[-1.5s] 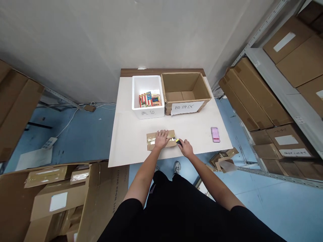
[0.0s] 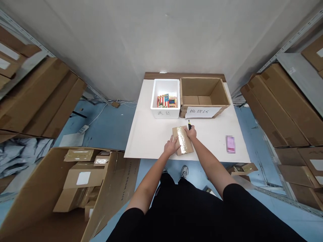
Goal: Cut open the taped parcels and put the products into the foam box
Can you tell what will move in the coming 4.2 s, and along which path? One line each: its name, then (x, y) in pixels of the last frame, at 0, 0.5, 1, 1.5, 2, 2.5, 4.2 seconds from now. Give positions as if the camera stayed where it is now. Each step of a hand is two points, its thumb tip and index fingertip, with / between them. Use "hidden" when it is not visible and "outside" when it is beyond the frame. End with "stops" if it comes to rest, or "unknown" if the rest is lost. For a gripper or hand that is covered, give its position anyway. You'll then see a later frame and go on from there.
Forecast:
small taped cardboard parcel: (182, 140) (179, 139) (173, 140) stops
yellow and black utility knife: (190, 126) (193, 139) (187, 130) (190, 143) (196, 150) (189, 148) (202, 145)
left hand: (178, 145)/(176, 136) (177, 149)/(182, 143) (178, 151)/(179, 142) (178, 152)/(179, 143) (181, 147)/(179, 141) (181, 142)/(181, 133) (169, 140)/(166, 134)
right hand: (185, 128)/(191, 127) (187, 142)/(193, 139) (184, 134)/(187, 132) (187, 145)/(192, 146) (194, 146)/(197, 152) (191, 149)/(189, 147) (192, 140)/(193, 138)

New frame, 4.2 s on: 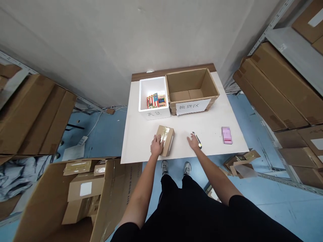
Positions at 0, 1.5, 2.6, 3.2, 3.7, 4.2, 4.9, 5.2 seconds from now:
small taped cardboard parcel: (165, 141) (159, 140) (140, 143) (139, 144) (142, 143) (142, 144) (139, 144) (137, 144)
magenta product box: hidden (159, 141) (144, 145) (144, 145) (144, 147) (138, 146) (128, 145) (141, 129)
translucent white wrapping sheet: hidden (159, 141) (142, 145) (142, 146) (140, 147) (133, 147) (119, 146) (139, 129)
left hand: (162, 140)/(159, 135) (160, 156)/(159, 152) (137, 156)/(138, 158) (138, 152)/(137, 146) (135, 144)/(133, 129) (134, 141)/(133, 129) (128, 134)/(130, 129) (125, 134)/(126, 128)
right hand: (186, 137)/(187, 134) (171, 137)/(170, 134) (140, 147)/(136, 134) (141, 144)/(138, 134) (140, 142)/(137, 134) unknown

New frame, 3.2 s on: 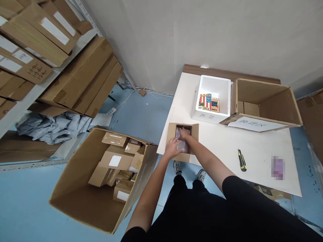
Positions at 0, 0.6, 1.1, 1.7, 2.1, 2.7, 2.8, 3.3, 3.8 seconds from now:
small taped cardboard parcel: (182, 141) (184, 140) (183, 140) (181, 140) (179, 139) (170, 135) stops
magenta product box: (182, 142) (182, 143) (182, 142) (182, 140) (205, 130) (211, 142) (214, 142) (213, 142) (211, 141)
translucent white wrapping sheet: (182, 143) (182, 144) (182, 143) (182, 140) (211, 131) (216, 144) (221, 143) (205, 139) (230, 144)
left hand: (181, 149)/(181, 142) (178, 138)/(179, 123) (177, 135)/(178, 122) (176, 126)/(177, 121) (174, 125)/(174, 119) (196, 132)/(195, 124) (210, 140)/(210, 136) (193, 139)/(190, 136) (208, 148)/(205, 144)

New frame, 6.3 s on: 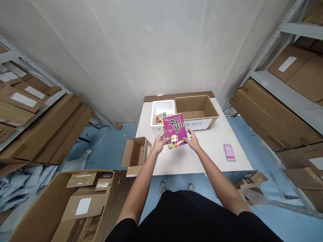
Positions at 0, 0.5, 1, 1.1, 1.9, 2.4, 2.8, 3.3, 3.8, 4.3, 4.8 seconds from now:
small taped cardboard parcel: (137, 155) (137, 155) (137, 155) (137, 155) (137, 155) (141, 155) (148, 156) (161, 150) (222, 148) (281, 207) (254, 208)
magenta product box: (175, 130) (172, 125) (167, 117) stops
translucent white wrapping sheet: hidden hidden hidden hidden (179, 150) (161, 142) (141, 152) (154, 147) (227, 150) (307, 215) hidden
left hand: (170, 138)/(168, 129) (164, 129)/(161, 122) (160, 118)/(158, 113) (160, 120)/(158, 115) (177, 158)/(177, 153) (148, 160)/(149, 155) (142, 172)/(140, 166) (147, 164)/(150, 162) (214, 161)/(218, 162) (282, 209)/(291, 209) (262, 172)/(266, 168)
right hand: (182, 139)/(184, 129) (176, 128)/(176, 123) (173, 118)/(176, 114) (173, 119)/(176, 116) (182, 156)/(183, 152) (161, 147)/(161, 148) (139, 159)/(140, 157) (152, 161)/(155, 153) (226, 169)/(227, 167) (301, 232)/(309, 230) (280, 182)/(283, 175)

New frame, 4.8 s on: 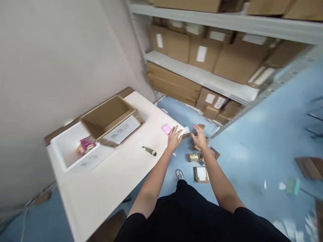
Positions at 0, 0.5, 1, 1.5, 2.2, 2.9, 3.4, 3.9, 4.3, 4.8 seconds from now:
larger taped cardboard parcel with white label: outside outside outside outside outside outside outside (52, 209) (95, 176) (95, 178)
left hand: (181, 136)/(182, 131) (91, 212)/(84, 207) outside outside outside outside outside (55, 223)/(37, 226) (94, 189)/(86, 185) (83, 192)/(81, 181)
right hand: (192, 134)/(191, 127) (95, 201)/(85, 197) outside outside outside outside outside (71, 197)/(71, 184) (110, 174)/(113, 163) (109, 178)/(116, 158)

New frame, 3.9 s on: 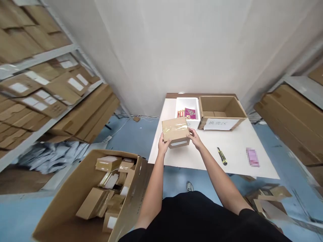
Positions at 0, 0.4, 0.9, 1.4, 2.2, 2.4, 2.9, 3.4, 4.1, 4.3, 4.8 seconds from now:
yellow and black utility knife: (222, 156) (222, 156) (222, 156) (222, 156) (222, 156) (223, 155) (218, 137) (197, 136) (203, 144) (205, 146) (223, 158)
larger taped cardboard parcel with white label: (176, 131) (193, 135) (192, 136) (200, 148) (198, 141) (198, 142) (199, 144) (201, 145) (200, 145) stops
left hand: (171, 139)/(162, 132) (188, 141)/(182, 134) (183, 137)/(183, 129) (193, 152)/(195, 144) (199, 150)/(195, 135) (201, 152)/(195, 137) (205, 152)/(196, 139) (197, 149)/(193, 136) (197, 148)/(192, 136) stops
right hand: (187, 135)/(187, 128) (203, 142)/(204, 137) (199, 144)/(208, 136) (205, 149)/(206, 142) (220, 153)/(218, 146) (224, 156)/(224, 153) (217, 142)/(218, 135) (199, 139)/(196, 134) unknown

